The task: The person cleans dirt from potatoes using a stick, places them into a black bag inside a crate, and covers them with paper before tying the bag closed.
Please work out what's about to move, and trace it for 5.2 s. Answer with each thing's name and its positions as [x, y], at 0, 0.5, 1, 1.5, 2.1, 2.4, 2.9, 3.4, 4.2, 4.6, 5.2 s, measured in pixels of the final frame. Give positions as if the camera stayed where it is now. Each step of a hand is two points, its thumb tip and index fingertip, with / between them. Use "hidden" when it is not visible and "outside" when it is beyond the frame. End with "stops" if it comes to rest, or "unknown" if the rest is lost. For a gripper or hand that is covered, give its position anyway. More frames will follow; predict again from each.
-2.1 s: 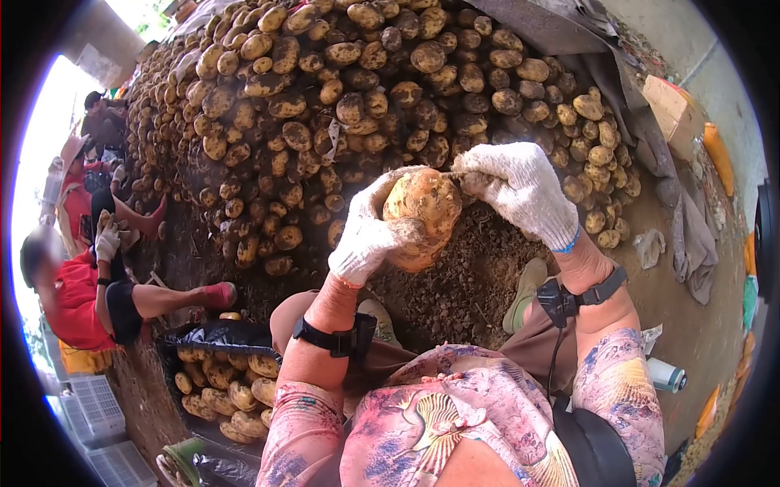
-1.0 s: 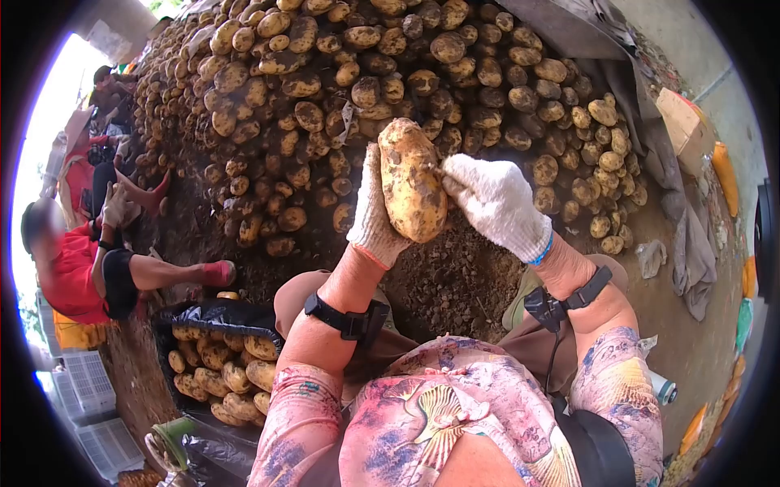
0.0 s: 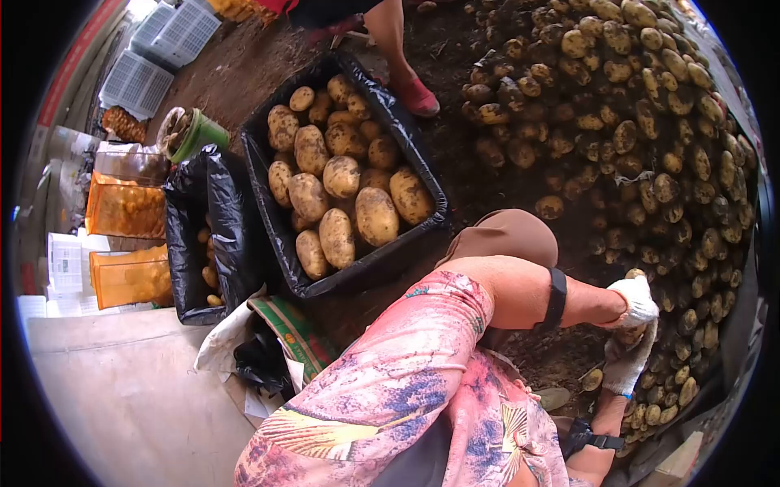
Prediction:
large long muddy potato: [635, 278] [571, 295] [587, 323] [650, 256] [353, 126] [379, 136] [378, 147] stops
left hand: [644, 308]/[640, 302] [666, 326]/[657, 319] [662, 313]/[653, 299] [673, 207]/[666, 210] [325, 102]/[343, 94] [381, 142]/[363, 119] [355, 119]/[342, 109] [397, 162]/[355, 120] [361, 167]/[329, 143] [325, 229]/[301, 212] [293, 252]/[270, 245]
right hand: [646, 328]/[638, 316] [602, 336]/[584, 326] [613, 328]/[590, 324] [657, 275]/[660, 262] [627, 279]/[624, 277] [670, 227]/[667, 222] [688, 205]/[685, 197] [615, 239]/[612, 237] [590, 276]/[585, 273] [591, 293]/[579, 283] [555, 253]/[542, 252]

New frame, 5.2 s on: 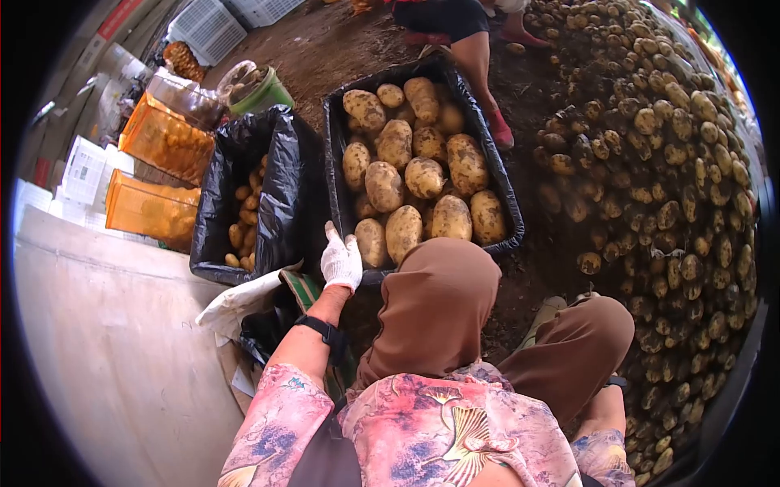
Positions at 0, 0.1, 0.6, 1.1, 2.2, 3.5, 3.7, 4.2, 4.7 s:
oval dirt-spotted potato: [363, 111] [363, 111] [363, 111] [363, 111] [373, 111] [391, 97] [361, 118] [368, 122] [368, 122]
left hand: [351, 236]/[327, 222] [350, 234]/[326, 220] [357, 242]/[330, 221] [331, 123]/[320, 116] [386, 114]/[361, 98] [398, 97]/[381, 82] [405, 100]/[390, 83] [345, 128]/[335, 118] [409, 153]/[382, 132]
right hand: [593, 302]/[582, 299] [593, 295]/[583, 294] [615, 243]/[620, 249] [498, 149]/[507, 147] [485, 161]/[499, 156] stops

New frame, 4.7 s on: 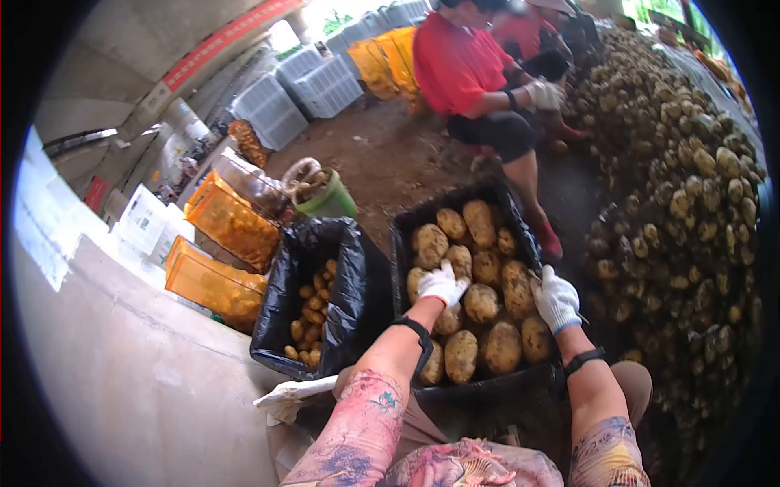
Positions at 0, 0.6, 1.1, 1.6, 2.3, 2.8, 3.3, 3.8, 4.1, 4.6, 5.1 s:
oval dirt-spotted potato: [429, 245] [429, 245] [429, 245] [429, 245] [429, 233] [423, 234] [418, 234] [426, 237] [436, 236] [431, 252] [431, 252]
left hand: [468, 280]/[443, 258] [472, 275]/[443, 247] [474, 272]/[441, 249] [477, 272]/[441, 253] [459, 251]/[438, 236] [430, 217]/[410, 213] [434, 240]/[405, 222] [447, 238]/[429, 223] [447, 240]/[429, 221] [378, 286]/[373, 274] [281, 424]/[282, 421]
right hand: [534, 282]/[546, 278] [533, 281]/[544, 277] [532, 279]/[544, 275] [533, 278]/[544, 275] [533, 279]/[544, 275] [533, 277]/[544, 274] [532, 276]/[543, 272] [533, 279]/[543, 274] [532, 276]/[544, 273] [532, 269]/[545, 269] [570, 227]/[578, 221]

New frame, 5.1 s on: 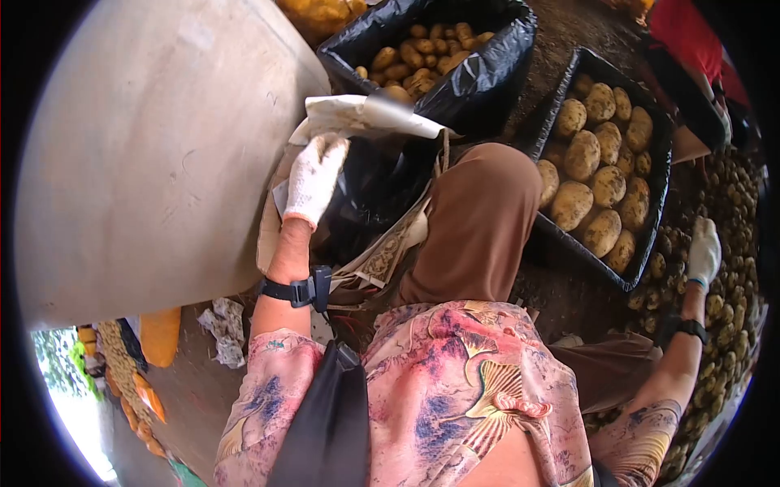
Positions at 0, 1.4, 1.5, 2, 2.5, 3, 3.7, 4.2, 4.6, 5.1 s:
stained white paper sheet: hidden [349, 60] [382, 62] [667, 125] [729, 239] [687, 252] [662, 199] [616, 146] stops
left hand: [343, 142]/[335, 141] outside outside [671, 86]/[660, 43] [716, 197]/[714, 115] [694, 185]/[698, 146] [629, 185]/[629, 182] [610, 179]/[629, 136] [594, 192]/[609, 145] [589, 184]/[607, 143]
right hand: [701, 220]/[703, 223] [566, 386]/[566, 386] [565, 388]/[565, 388] [612, 373]/[619, 378] [727, 324]/[740, 292] [720, 304]/[726, 295] [713, 200]/[712, 196] [652, 140]/[653, 145] [656, 146]/[671, 145] [632, 256]/[619, 264]

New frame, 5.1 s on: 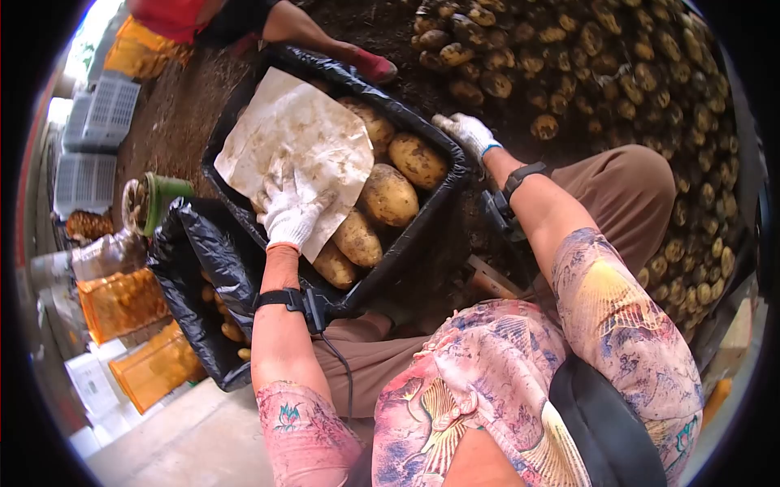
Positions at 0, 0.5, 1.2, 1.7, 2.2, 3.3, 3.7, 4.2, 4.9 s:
stained white paper sheet: [296, 152] [301, 152] [289, 155] [247, 148] stops
black plastic liner bag: [335, 177] [329, 178] [329, 173] [321, 176] [333, 184] [328, 210] [322, 162] [308, 151] [297, 147]
left hand: [332, 199]/[287, 165] [325, 185]/[292, 155] [372, 167]/[325, 137] [260, 267]/[265, 280] [334, 297]/[333, 284] [280, 191]/[275, 181] [291, 227]/[292, 217] [281, 213]/[274, 201] [294, 230]/[289, 214]
right hand: [432, 118]/[445, 128] [449, 163]/[451, 167] [445, 121]/[443, 123] [398, 145]/[399, 150] [375, 250]/[371, 254] [233, 180]/[255, 164] [370, 77]/[360, 52] [324, 30]/[313, 28] [265, 40]/[268, 38]

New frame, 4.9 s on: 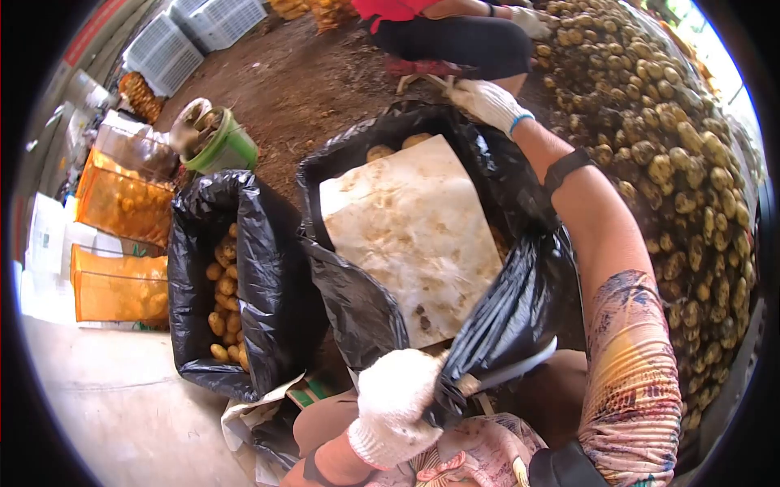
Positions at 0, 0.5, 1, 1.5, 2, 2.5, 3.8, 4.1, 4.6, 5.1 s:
black plastic liner bag: [433, 250] [417, 247] [421, 244] [412, 239] [405, 244] [396, 241] [382, 296] [390, 307] [390, 329] [392, 374]
left hand: [448, 388]/[455, 376] [453, 405]/[444, 377] [448, 409]/[452, 387] [447, 408]/[443, 372] [443, 425]/[438, 385] [431, 427]/[439, 386] [455, 416]/[456, 375] [462, 406]/[461, 375] [442, 396]/[449, 363] [419, 396]/[431, 382]
right hand: [457, 103]/[458, 101] [459, 107]/[466, 121] [460, 48]/[445, 43] [423, 68]/[430, 62] [384, 136]/[385, 125] [404, 102]/[402, 94] [409, 239]/[403, 234] [377, 149]/[389, 112] [380, 243]/[373, 226] [420, 360]/[409, 331]

